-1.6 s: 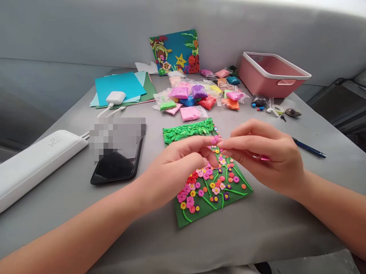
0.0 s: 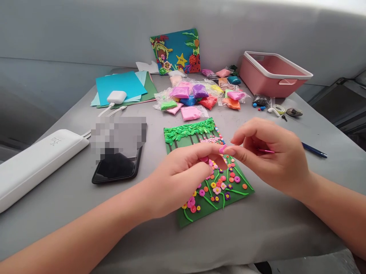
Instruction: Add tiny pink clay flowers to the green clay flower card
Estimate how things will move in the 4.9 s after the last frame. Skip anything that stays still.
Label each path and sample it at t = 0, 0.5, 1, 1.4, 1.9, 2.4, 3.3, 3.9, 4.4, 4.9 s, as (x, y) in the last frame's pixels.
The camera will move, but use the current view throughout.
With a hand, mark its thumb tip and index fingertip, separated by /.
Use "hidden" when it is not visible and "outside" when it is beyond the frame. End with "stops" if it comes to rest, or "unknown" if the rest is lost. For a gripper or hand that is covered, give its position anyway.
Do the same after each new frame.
pink plastic sculpting tool: (265, 151) (273, 154) (263, 171) (265, 173) (259, 164) (267, 157) (274, 151) (274, 154) (276, 154) (282, 155)
tiny pink clay flower: (222, 148) (217, 138) (209, 125) (210, 129) (205, 128) (208, 129) (213, 130) (217, 135) stops
left hand: (214, 165)/(236, 162) (221, 153)/(229, 142) (233, 154)/(217, 125) (233, 168)/(220, 135) (232, 151)/(215, 132) (236, 158)/(219, 133) (234, 165)/(222, 133) (236, 175)/(227, 138) stops
right hand: (226, 148)/(236, 150) (230, 146)/(233, 149) (226, 159)/(219, 157) (226, 160)/(220, 161) (230, 151)/(229, 154) (231, 148)/(229, 152) (236, 140)/(240, 148) (230, 152)/(237, 158) (228, 153)/(231, 154) (233, 151)/(227, 154)

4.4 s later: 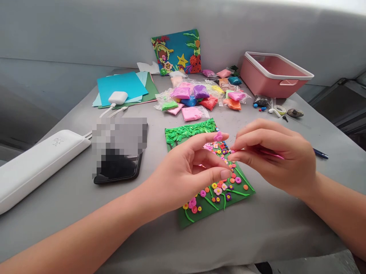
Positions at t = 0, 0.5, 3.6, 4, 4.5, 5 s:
pink plastic sculpting tool: (277, 155) (284, 157) hidden (260, 158) (254, 164) (257, 166)
tiny pink clay flower: (218, 136) (220, 138) hidden (221, 172) (219, 178) (219, 178)
left hand: (237, 176)/(228, 139) (237, 179)/(229, 141) (202, 130)/(207, 142) (214, 136)/(207, 149) (214, 146)/(204, 158) (213, 150)/(208, 161)

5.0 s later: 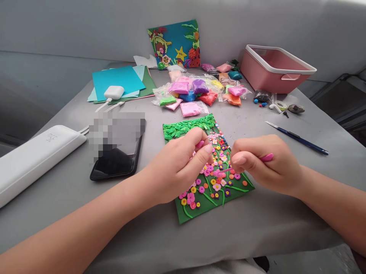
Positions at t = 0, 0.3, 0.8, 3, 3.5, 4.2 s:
pink plastic sculpting tool: (257, 161) (260, 162) (271, 151) (270, 170) (268, 173) (274, 136)
tiny pink clay flower: (218, 174) (220, 176) (233, 170) hidden hidden (236, 174)
left hand: (212, 146)/(206, 157) (209, 156)/(208, 162) (223, 198)/(225, 158) (215, 168)/(216, 146) (219, 160)/(217, 142) (210, 137)/(204, 122)
right hand: (231, 155)/(245, 173) (231, 158)/(252, 173) (249, 170)/(261, 167) (257, 187)/(240, 185) (257, 194)/(244, 185) (236, 118)/(216, 119)

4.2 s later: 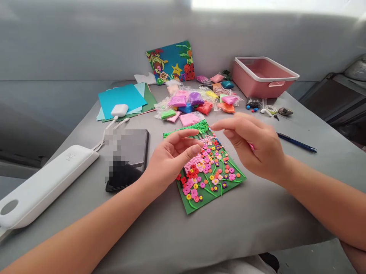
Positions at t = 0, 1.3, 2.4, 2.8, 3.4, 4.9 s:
pink plastic sculpting tool: (251, 146) (251, 150) (254, 162) (257, 173) (248, 178) (249, 158)
small lump of pink clay: hidden (196, 147) (200, 162) (206, 168) (207, 171) (208, 174)
left hand: (206, 148)/(200, 135) (198, 147)/(190, 142) (210, 166)/(214, 159) (212, 171)/(212, 141) (213, 174)/(214, 147) (215, 180)/(215, 150)
right hand: (223, 133)/(208, 136) (221, 140)/(217, 147) (217, 165)/(226, 164) (218, 164)/(217, 167) (215, 164)/(211, 172) (212, 162)/(210, 154)

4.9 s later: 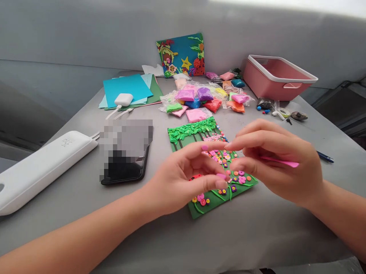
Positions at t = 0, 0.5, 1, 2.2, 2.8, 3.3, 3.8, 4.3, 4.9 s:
pink plastic sculpting tool: (279, 161) (270, 181) (278, 166) (286, 183) (273, 171) (272, 163) (267, 178) (260, 179) (268, 175)
tiny pink clay petal cluster: (205, 148) (197, 139) (196, 141) (208, 151) (217, 163) (220, 165) (194, 136) (196, 136) (195, 139)
left hand: (230, 184)/(230, 148) (228, 182)/(220, 136) (228, 173)/(220, 141) (228, 185)/(227, 147) (228, 195)/(236, 162) (225, 194)/(234, 177) (227, 174)/(211, 129) (227, 170)/(214, 133) (227, 173)/(214, 136)
right hand: (227, 162)/(226, 153) (225, 170)/(221, 175) (235, 153)/(236, 164) (234, 166)/(220, 178) (221, 163)/(223, 162) (220, 164)/(230, 164) (225, 175)/(217, 172) (231, 161)/(226, 170) (232, 161)/(238, 176)

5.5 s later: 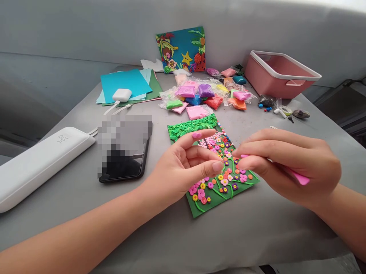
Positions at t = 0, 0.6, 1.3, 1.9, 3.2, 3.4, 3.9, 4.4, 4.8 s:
pink plastic sculpting tool: (292, 174) (291, 166) (290, 165) (274, 156) (289, 163) (290, 162) (284, 149) (271, 161) (271, 162)
tiny pink clay petal cluster: (196, 135) (195, 130) (209, 139) (217, 147) (212, 142) (212, 142) (213, 143) (221, 153) (223, 157)
left hand: (228, 171)/(216, 134) (232, 178)/(198, 124) (238, 205)/(219, 129) (239, 224)/(234, 130) (242, 205)/(225, 128) (242, 205)/(224, 129) (243, 208)/(228, 129) (242, 215)/(237, 138) (240, 219)/(236, 141)
right hand: (237, 157)/(237, 169) (250, 151)/(251, 163) (236, 156)/(230, 157) (225, 159)/(225, 160) (236, 154)/(230, 157) (231, 157)/(235, 160) (232, 164)/(234, 155) (224, 159)/(234, 168) (223, 160)/(233, 170)

